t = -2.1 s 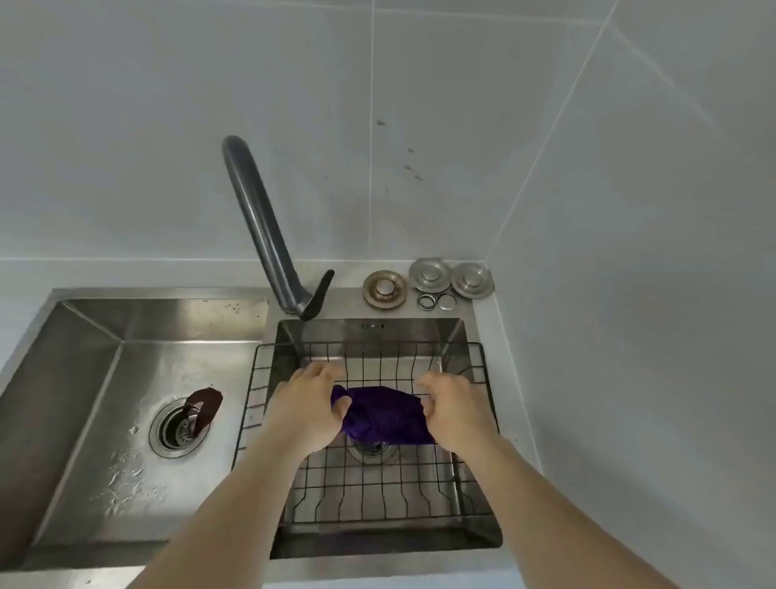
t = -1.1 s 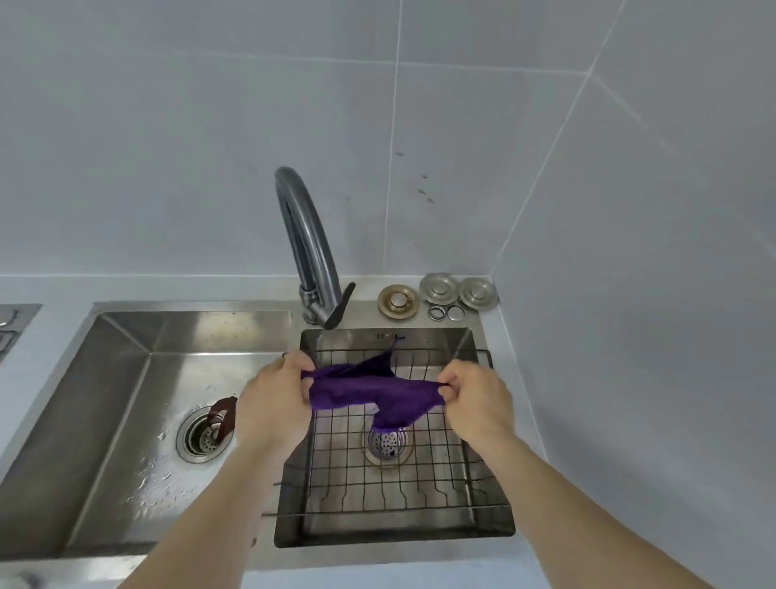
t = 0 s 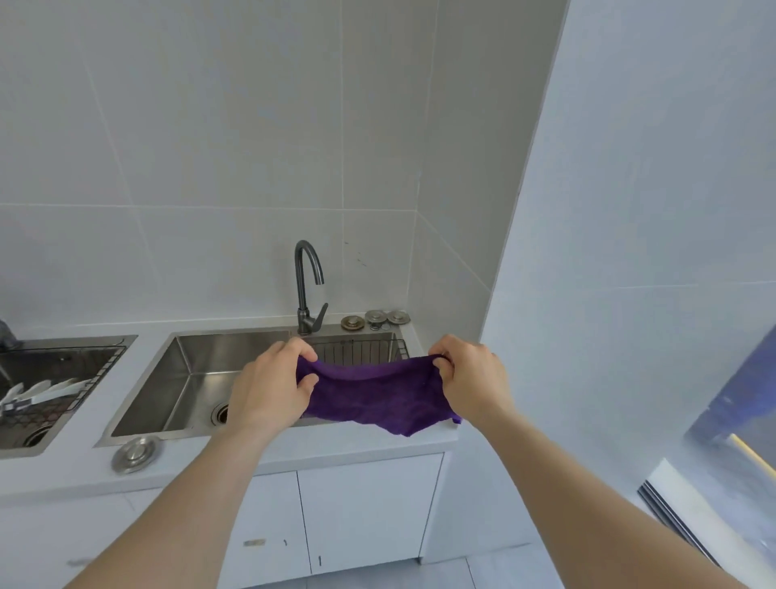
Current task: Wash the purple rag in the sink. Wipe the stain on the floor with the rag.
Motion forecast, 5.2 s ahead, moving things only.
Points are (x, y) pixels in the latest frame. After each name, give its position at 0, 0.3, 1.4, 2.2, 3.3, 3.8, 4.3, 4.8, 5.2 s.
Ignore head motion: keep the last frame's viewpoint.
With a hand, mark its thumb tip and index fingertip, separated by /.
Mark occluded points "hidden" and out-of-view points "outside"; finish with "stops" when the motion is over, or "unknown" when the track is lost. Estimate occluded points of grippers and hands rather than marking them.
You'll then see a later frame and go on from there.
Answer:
purple rag: (375, 393) (422, 444) outside outside outside outside outside outside outside
left hand: (312, 373)/(314, 358) (350, 406)/(345, 408) outside outside outside stops
right hand: (445, 356)/(433, 356) (489, 389)/(478, 391) outside outside outside outside outside outside outside

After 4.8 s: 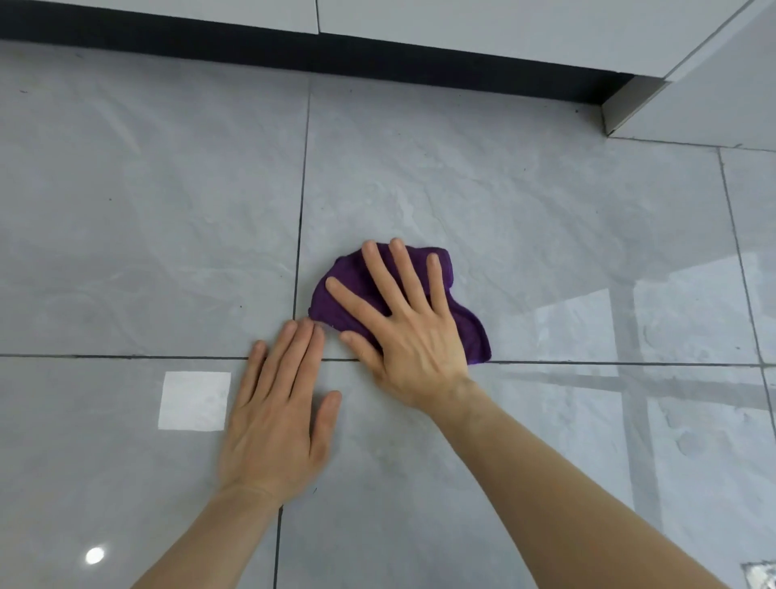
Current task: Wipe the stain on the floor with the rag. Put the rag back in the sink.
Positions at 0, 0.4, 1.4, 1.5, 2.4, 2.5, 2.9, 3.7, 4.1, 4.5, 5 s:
purple rag: (398, 299) (410, 278) (421, 501) (445, 489) (416, 552) (431, 543) (415, 471) (508, 497) (492, 486) (452, 552) (480, 496)
left hand: (330, 389)/(312, 332) (331, 390)/(314, 331) (326, 389)/(313, 331) (326, 390)/(313, 331) (283, 458)/(260, 386) (302, 444)/(280, 373) (330, 397)/(319, 338) (424, 457)/(425, 383) (460, 536)/(472, 458) outside/(431, 561) (430, 516)/(443, 498)
right hand: (348, 328)/(342, 279) (366, 286)/(371, 241) (368, 539)/(359, 485) (395, 520)/(388, 466) (364, 581)/(362, 519) (379, 564)/(379, 500) (359, 489)/(365, 428) (472, 492)/(474, 429) (488, 542)/(502, 452) (490, 587)/(464, 555) (529, 517)/(534, 484)

